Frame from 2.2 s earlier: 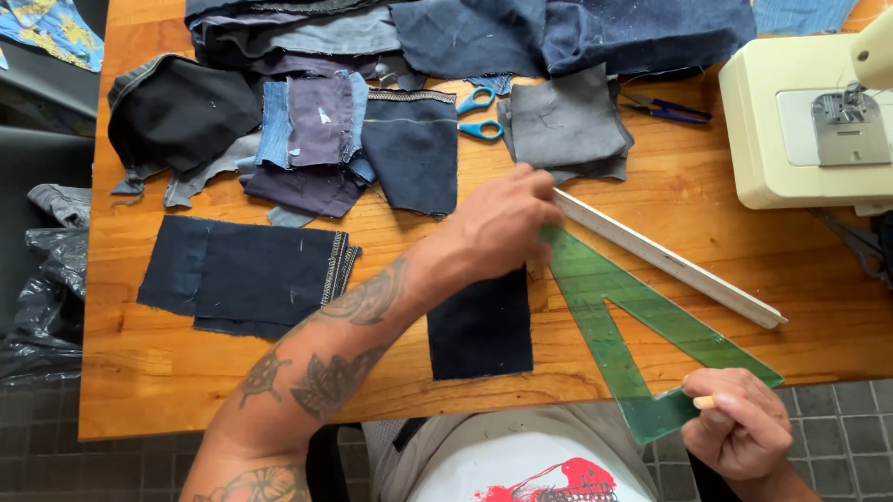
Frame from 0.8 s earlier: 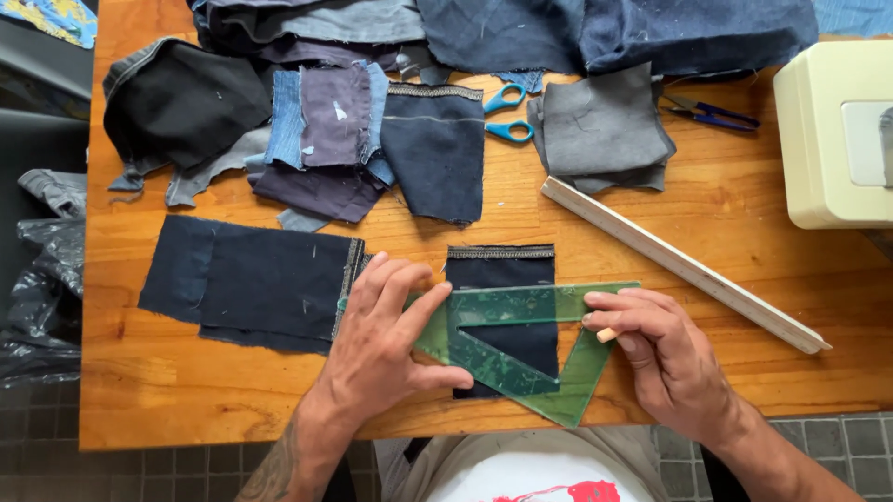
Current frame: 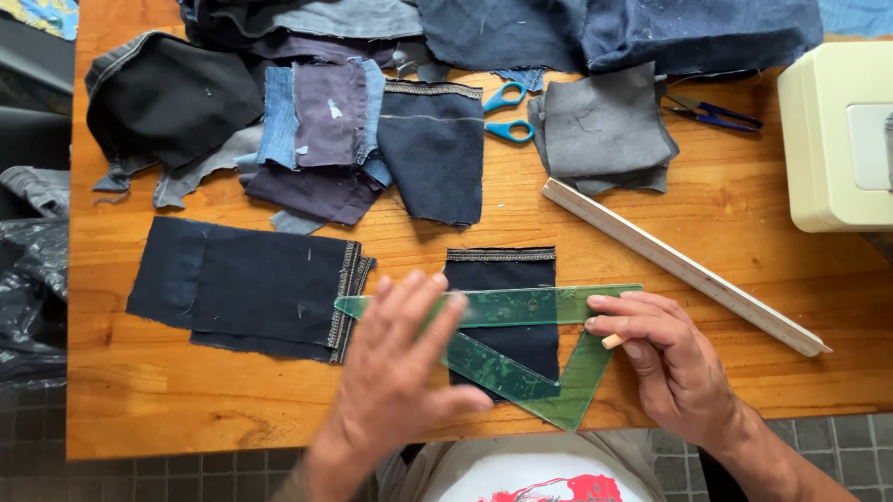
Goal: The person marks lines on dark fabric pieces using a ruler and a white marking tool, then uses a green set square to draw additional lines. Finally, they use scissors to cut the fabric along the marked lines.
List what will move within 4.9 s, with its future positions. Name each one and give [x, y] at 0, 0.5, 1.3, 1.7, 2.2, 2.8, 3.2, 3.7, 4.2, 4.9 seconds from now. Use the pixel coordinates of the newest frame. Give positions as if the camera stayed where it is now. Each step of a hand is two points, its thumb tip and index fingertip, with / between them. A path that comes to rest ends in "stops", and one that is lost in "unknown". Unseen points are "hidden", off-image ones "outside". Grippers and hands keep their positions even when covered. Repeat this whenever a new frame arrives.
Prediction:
green transparent set square: [519, 340] [515, 341] [517, 339] [515, 340] [514, 342] [516, 341] [515, 339] [515, 340] [495, 347] [499, 348]
pale chalk stick: [614, 340] [607, 332] [441, 286] [458, 288] [528, 278] [536, 291] [541, 300] [547, 311] [552, 334] [523, 371]
dark navy hemmed fabric piece: [502, 323] [502, 323] [502, 323] [502, 323] [502, 323] [502, 323] [502, 323] [504, 328] [458, 173] [434, 137]
left hand: [496, 407]/[462, 295] [544, 411]/[509, 315] [543, 410]/[508, 319] [541, 410]/[508, 315] [541, 410]/[506, 314] [538, 411]/[505, 314] [537, 414]/[505, 314] [487, 275]/[487, 252] [418, 119]/[441, 119] [335, 267]/[338, 224]
right hand: [633, 341]/[614, 328] [625, 335]/[606, 322] [445, 287]/[442, 283] [467, 293]/[462, 288] [535, 280]/[528, 278] [458, 295]/[447, 293] [581, 286]/[568, 283] [559, 311]/[543, 307] [576, 330]/[550, 330] [549, 429]/[522, 382]

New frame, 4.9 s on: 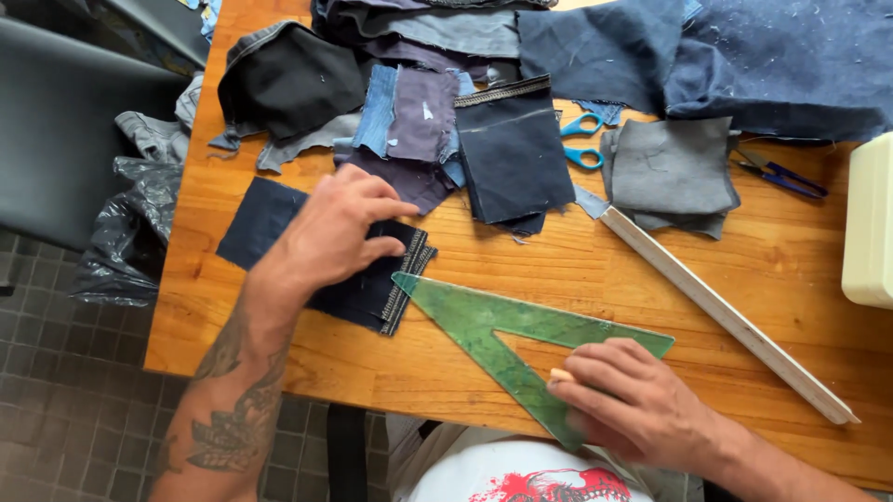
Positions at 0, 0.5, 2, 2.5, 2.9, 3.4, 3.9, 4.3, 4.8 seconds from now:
green transparent set square: [541, 351] [562, 369] [589, 362] [586, 359] [584, 356] stops
pale chalk stick: [561, 376] hidden [634, 404] [630, 394] [653, 354] [535, 293] [567, 300] [593, 305] hidden
dark navy hemmed fabric piece: [346, 265] [355, 260] [544, 331] stops
left hand: [402, 250]/[413, 212] [397, 236]/[395, 222] [543, 432]/[544, 353] [530, 389]/[543, 333] stops
right hand: [577, 433]/[558, 386] [602, 456]/[592, 423] [637, 434]/[635, 409] [623, 458]/[626, 397] [664, 386]/[639, 363] [549, 304]/[535, 292] [518, 301]/[505, 289] [603, 316]/[589, 303] [509, 283]/[504, 292]

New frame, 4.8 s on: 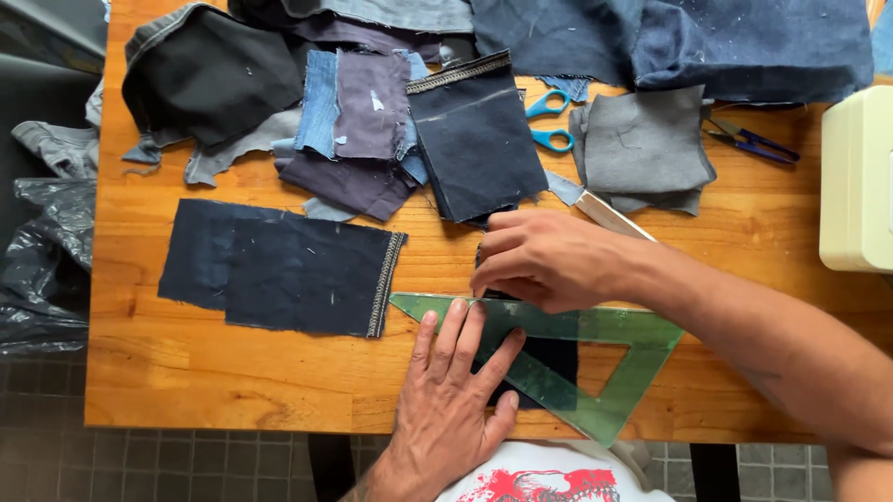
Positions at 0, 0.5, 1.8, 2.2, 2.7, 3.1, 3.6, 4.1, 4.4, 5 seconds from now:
green transparent set square: [564, 354] [565, 356] [565, 364] [567, 374] [555, 373] [552, 376] [564, 376] [627, 365] [610, 372] [589, 346]
pale chalk stick: hidden hidden [590, 357] [594, 369] [585, 360] [574, 404] [551, 444] [681, 454] [665, 460] [572, 415]
dark navy hemmed fabric piece: [526, 330] [526, 330] [521, 333] [507, 261] [482, 160] stops
dark navy hemmed fabric piece: [314, 276] [314, 276] [314, 276] [314, 276] [314, 276] [314, 276] [312, 296] [466, 311] [492, 327] [514, 322]
left hand: [514, 394]/[522, 332] [512, 395]/[521, 333] [512, 260]/[509, 261] [505, 190]/[494, 185] [373, 110]/[358, 105] [357, 247]/[361, 217] [382, 277]/[381, 259] [481, 245]/[478, 233] [478, 297]/[495, 252] [471, 384]/[463, 306]
right hand: [485, 288]/[480, 297] [527, 296]/[523, 306] [610, 346]/[587, 352] [607, 359]/[588, 367] [607, 360]/[587, 361] [592, 447]/[562, 417] [586, 481]/[535, 465] [696, 487]/[666, 480] outside/[650, 481] [598, 447]/[555, 430]

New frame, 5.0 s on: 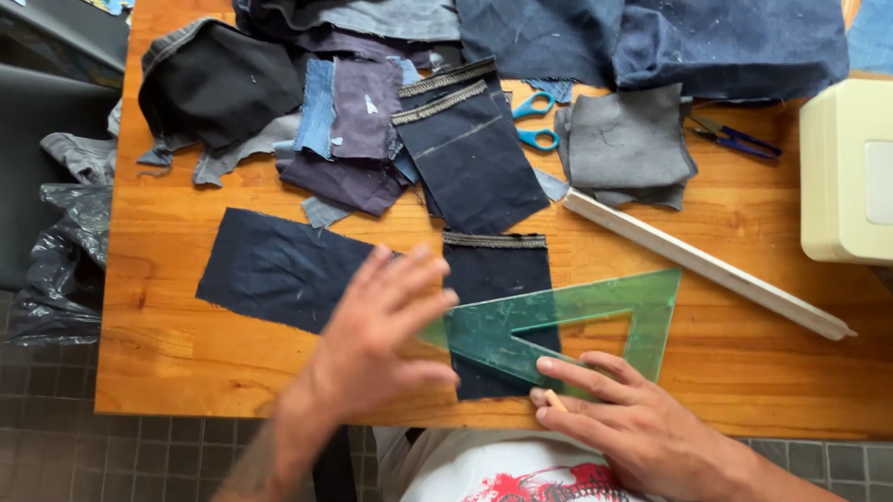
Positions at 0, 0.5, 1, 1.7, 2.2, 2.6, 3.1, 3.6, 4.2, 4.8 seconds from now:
green transparent set square: [572, 335] [559, 332] [554, 337] [553, 334] [554, 337] [553, 338] [553, 337] [553, 336] [563, 334] [566, 358]
pale chalk stick: [555, 402] [537, 391] [608, 287] [607, 281] [461, 285] hidden hidden hidden [572, 325] [585, 366]
dark navy hemmed fabric piece: [502, 317] [502, 317] [502, 317] [502, 317] [502, 317] [502, 317] [502, 317] [502, 317] [503, 312] [484, 228]
left hand: [458, 373]/[450, 296] [492, 374]/[489, 325] [494, 373]/[491, 331] [493, 372]/[492, 331] [487, 367]/[487, 330] [487, 367]/[487, 331] [486, 367]/[488, 330] [487, 369]/[488, 330] [493, 252]/[487, 237] [463, 150]/[464, 150]
right hand: [581, 433]/[539, 416] [560, 440]/[530, 407] [606, 326]/[593, 299] [603, 313]/[591, 291] [467, 279]/[462, 286] [441, 282]/[446, 293] [447, 284]/[449, 294] [569, 278]/[567, 287] [590, 327]/[575, 327] [600, 364]/[583, 369]

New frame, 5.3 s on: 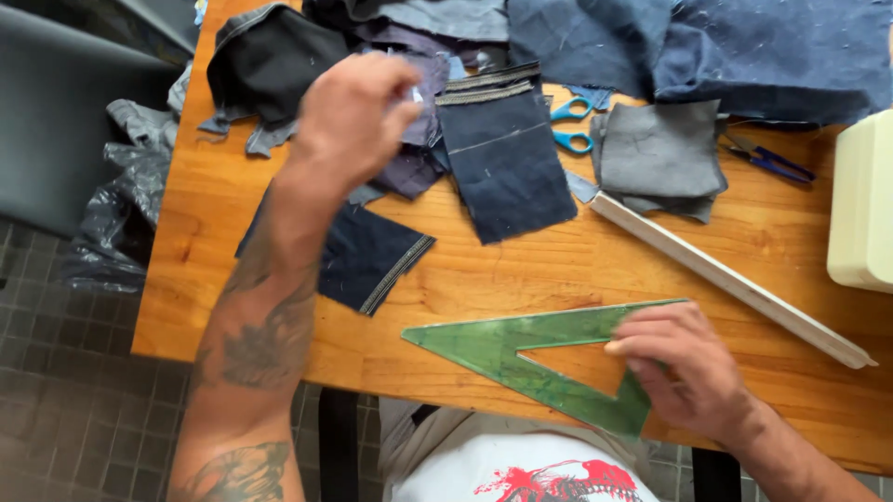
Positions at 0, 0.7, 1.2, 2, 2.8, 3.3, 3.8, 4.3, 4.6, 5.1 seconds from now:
green transparent set square: [579, 358] [574, 365] [617, 377] [606, 343] [584, 348] [582, 347] [583, 351] [585, 350] [583, 348] [590, 345]
pale chalk stick: [615, 347] [564, 397] [609, 421] [571, 382] [640, 306] [593, 307] [563, 302] [537, 298] [571, 287] [631, 268]
dark navy hemmed fabric piece: [339, 251] [354, 265] [422, 296] [547, 313] stops
left hand: [416, 111]/[417, 84] [400, 300]/[424, 286] [496, 298]/[491, 275] [543, 343]/[533, 319] [559, 395]/[557, 328] [557, 391]/[557, 328] [556, 394]/[555, 328] [554, 394]/[554, 329] [554, 395]/[553, 331] [532, 268]/[523, 217]
right hand: [631, 360]/[615, 352] [571, 443]/[553, 410] [639, 459]/[601, 435] [591, 416]/[562, 388] [642, 334]/[627, 314] [608, 315]/[589, 295] [496, 282]/[490, 291] [537, 288]/[538, 301] [639, 291]/[633, 298] [640, 283]/[638, 274]

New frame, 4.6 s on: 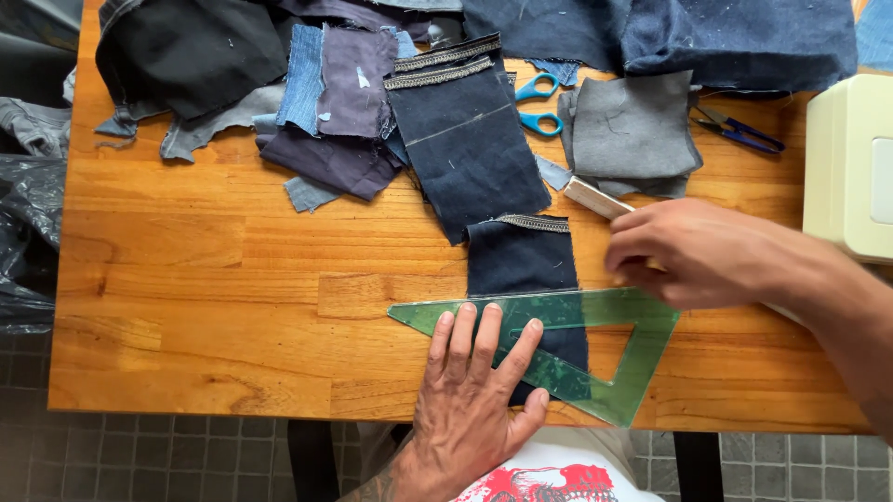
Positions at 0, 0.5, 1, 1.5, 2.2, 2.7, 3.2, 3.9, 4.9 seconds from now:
green transparent set square: [569, 342] [578, 339] [571, 329] [583, 329] [582, 332] [540, 319] [195, 210] [183, 235] [183, 235]
pale chalk stick: [551, 276] [611, 251] [595, 321] [644, 265] [676, 211] stops
dark navy hemmed fabric piece: [527, 308] [527, 308] [513, 236] [473, 133] [473, 133] [473, 133] [473, 133] [473, 133] [468, 157]
blue-handled scissors: [533, 106] [533, 106] [533, 106] [533, 106] [533, 106] [533, 106] [535, 100] [554, 62] [588, 42]
left hand: [543, 393]/[538, 327] [511, 264]/[498, 209] [493, 179]/[475, 171] [555, 215]/[513, 180] [490, 344]/[500, 296] [411, 352]/[408, 346] [142, 302]/[139, 271] [453, 167]/[424, 184] [427, 172]/[405, 180]
right hand: [622, 275]/[616, 283] [625, 269]/[622, 260] [622, 332]/[609, 329] [666, 282]/[667, 276] [693, 208]/[695, 202] [553, 126]/[524, 85] [562, 126]/[517, 80] [624, 60]/[584, 35] [556, 105]/[566, 36]

